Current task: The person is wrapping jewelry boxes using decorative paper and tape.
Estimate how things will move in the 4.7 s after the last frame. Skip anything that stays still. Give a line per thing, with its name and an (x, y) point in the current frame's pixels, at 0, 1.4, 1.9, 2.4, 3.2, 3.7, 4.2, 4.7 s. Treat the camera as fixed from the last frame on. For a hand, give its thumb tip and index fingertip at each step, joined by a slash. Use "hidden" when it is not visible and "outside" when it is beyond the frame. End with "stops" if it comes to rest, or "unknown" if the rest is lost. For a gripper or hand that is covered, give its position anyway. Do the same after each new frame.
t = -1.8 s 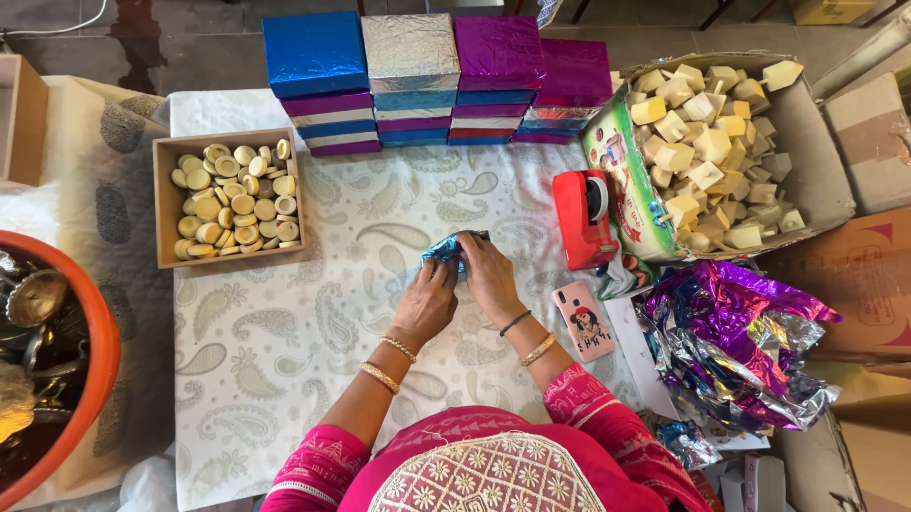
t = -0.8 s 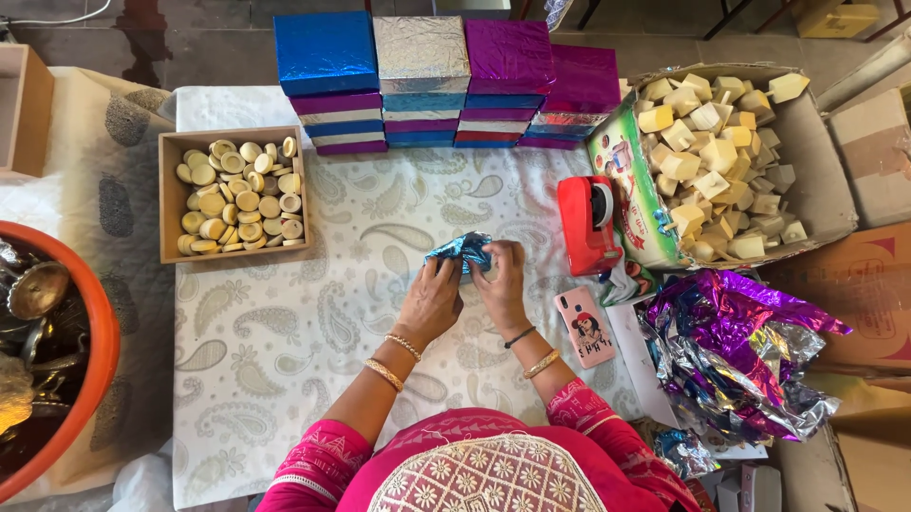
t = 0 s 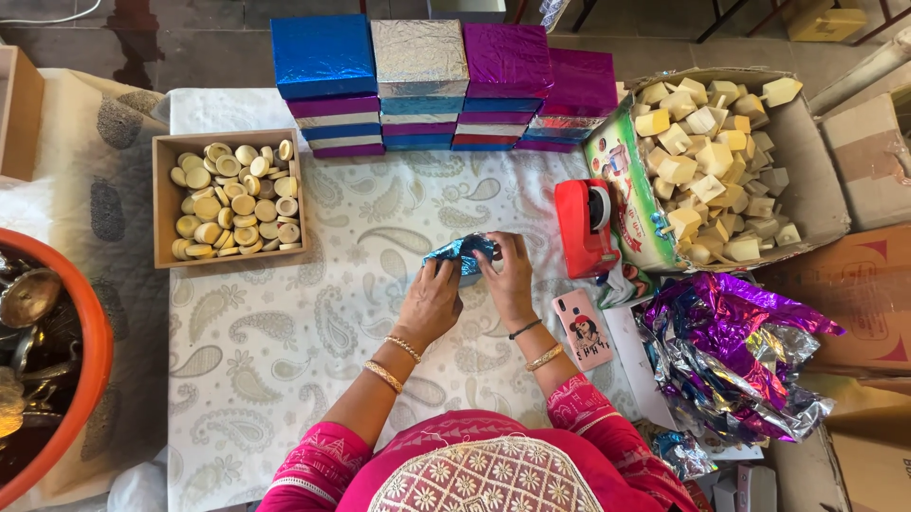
left hand: (454, 298)/(457, 265) (452, 299)/(460, 261) (455, 300)/(460, 259) (436, 263)/(434, 249) (438, 246)/(441, 241) (436, 247)/(441, 242) (444, 256)/(444, 241) (441, 270)/(445, 264)
right hand: (479, 249)/(491, 234) (457, 246)/(450, 236) (478, 246)/(478, 236) (472, 244)/(472, 232) (471, 242)/(465, 234) (458, 245)/(467, 239) (458, 253)/(461, 242) (463, 268)/(464, 259)

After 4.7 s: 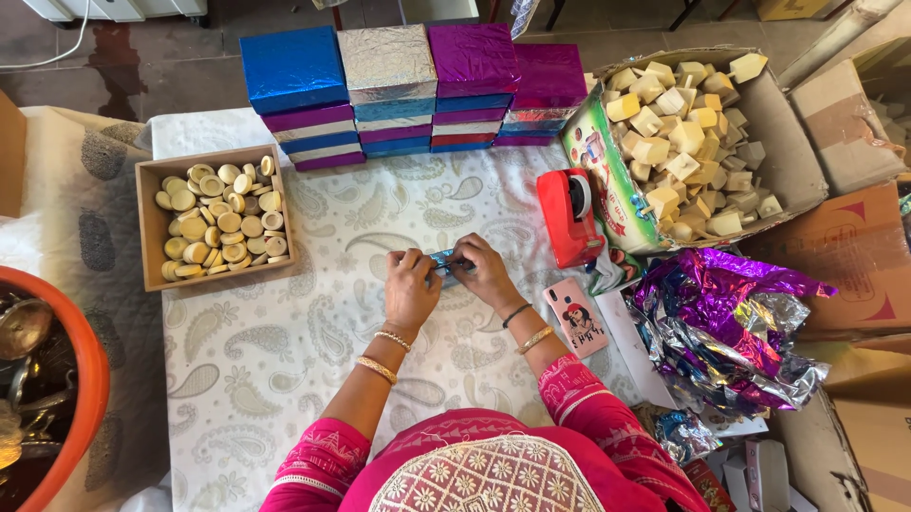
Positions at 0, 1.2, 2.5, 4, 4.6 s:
left hand: (430, 271)/(433, 265) (425, 295)/(440, 272) stops
right hand: (453, 269)/(453, 259) (447, 270)/(451, 261) (460, 287)/(456, 276) (462, 271)/(475, 255) (573, 326)/(575, 321)

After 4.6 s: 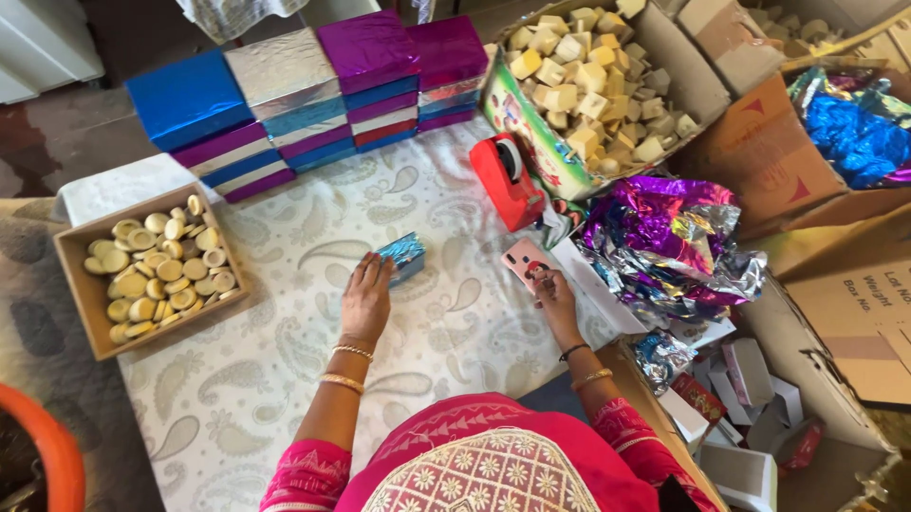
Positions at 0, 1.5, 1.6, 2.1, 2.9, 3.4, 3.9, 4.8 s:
light blue foil-wrapped box: (400, 259) (409, 259) (409, 257) (411, 256) (401, 259) (408, 260) (406, 265) (433, 279)
left hand: (380, 283)/(388, 258) (387, 284)/(395, 262) (388, 284)/(395, 261) (390, 286)/(398, 261) (389, 292)/(396, 268) (389, 289)/(395, 265) (392, 285)/(376, 251) (405, 277)/(381, 251)
right hand: (535, 283)/(536, 279) (542, 216)/(547, 208) (538, 215)/(545, 208) (460, 240)/(461, 239) (401, 260)/(402, 242) (416, 269)/(411, 247) (440, 256)/(442, 251) (456, 271)/(448, 255)

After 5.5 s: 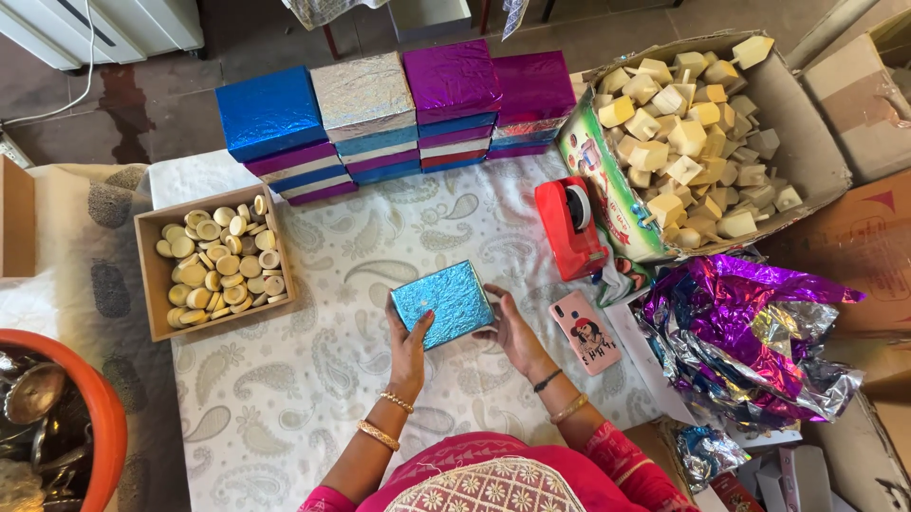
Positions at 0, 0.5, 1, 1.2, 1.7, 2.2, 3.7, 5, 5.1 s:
light blue foil-wrapped box: (441, 304) (486, 269) (571, 94) (559, 62) (537, 59) (546, 70) stops
small white cardboard box: hidden hidden hidden hidden hidden hidden hidden (857, 501) (878, 489)
left hand: (429, 314)/(399, 287) (421, 324)/(396, 294) (430, 367)/(415, 326) (431, 365)/(416, 325) (432, 360)/(417, 321) (433, 359)/(418, 321) (423, 356)/(411, 317) (412, 352)/(395, 316) (417, 352)/(403, 322)
right hand: (509, 294)/(485, 286) (519, 280)/(520, 264) (602, 120)/(616, 117) (592, 82)/(603, 84) (574, 70)/(580, 72) (600, 73)/(598, 70) (706, 455)/(722, 455) outside outside

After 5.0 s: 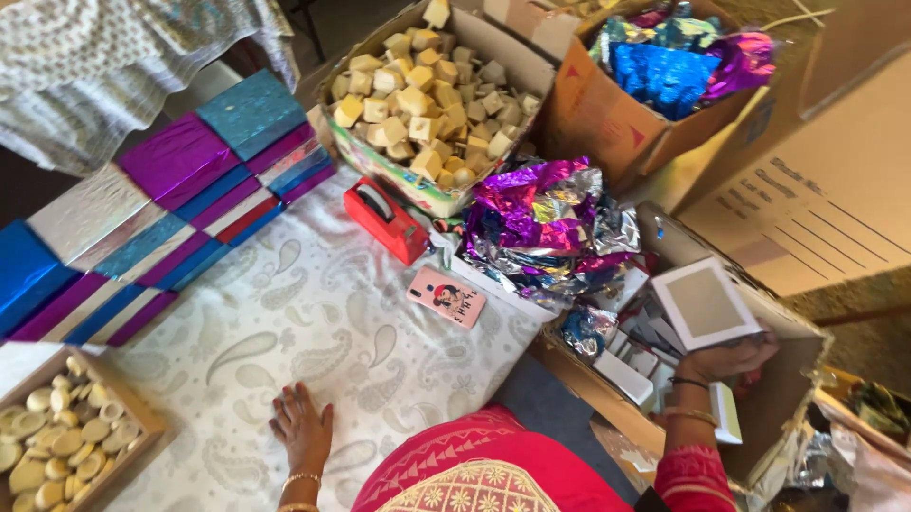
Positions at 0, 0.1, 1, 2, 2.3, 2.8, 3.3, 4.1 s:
small white cardboard box: (705, 303) (700, 285) (386, 377) (378, 366) (379, 368) (365, 352) (345, 333) (345, 333)
red-sided box lid: (719, 340) (719, 325) (397, 352) (403, 342) (398, 340) hidden hidden hidden
left hand: (331, 402)/(298, 379) (338, 398)/(312, 380) (388, 375)/(352, 334) (359, 367)/(329, 365) (385, 383)/(335, 379) (372, 382)/(334, 376) (361, 392)/(320, 379) (372, 418)/(338, 392)
right hand: (755, 338)/(756, 324) (760, 317)/(753, 307) (418, 394)/(399, 342) (425, 357)/(417, 333) (424, 361)/(412, 338) (416, 367)/(398, 340) (405, 323)/(393, 297) (446, 122)/(454, 102)

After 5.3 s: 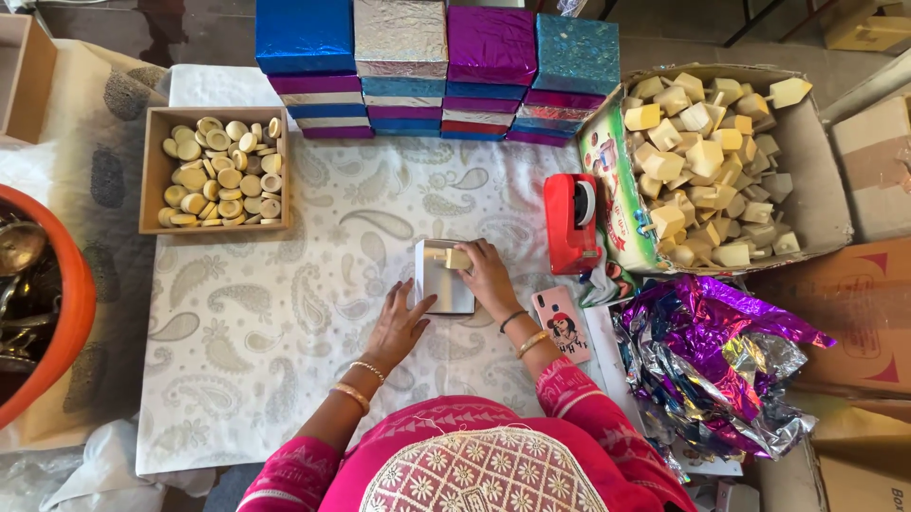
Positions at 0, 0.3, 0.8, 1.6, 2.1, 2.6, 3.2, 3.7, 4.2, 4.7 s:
wooden spinning top: hidden hidden hidden (681, 207) (478, 260) (439, 290) (451, 289) stops
left hand: (426, 322)/(434, 295) (427, 315)/(431, 303) (427, 310)/(430, 301) (401, 324)/(408, 297) (413, 326)/(419, 295) (416, 325)/(421, 292) (431, 309)/(426, 300) stops
right hand: (459, 272)/(459, 245) (454, 264)/(454, 245) (461, 260)/(461, 250) (666, 203)/(690, 203) (473, 273)/(483, 251) (447, 297)/(438, 278) (470, 281)/(480, 261) (478, 280)/(486, 258) (455, 278)/(455, 271) (458, 264)/(458, 258)

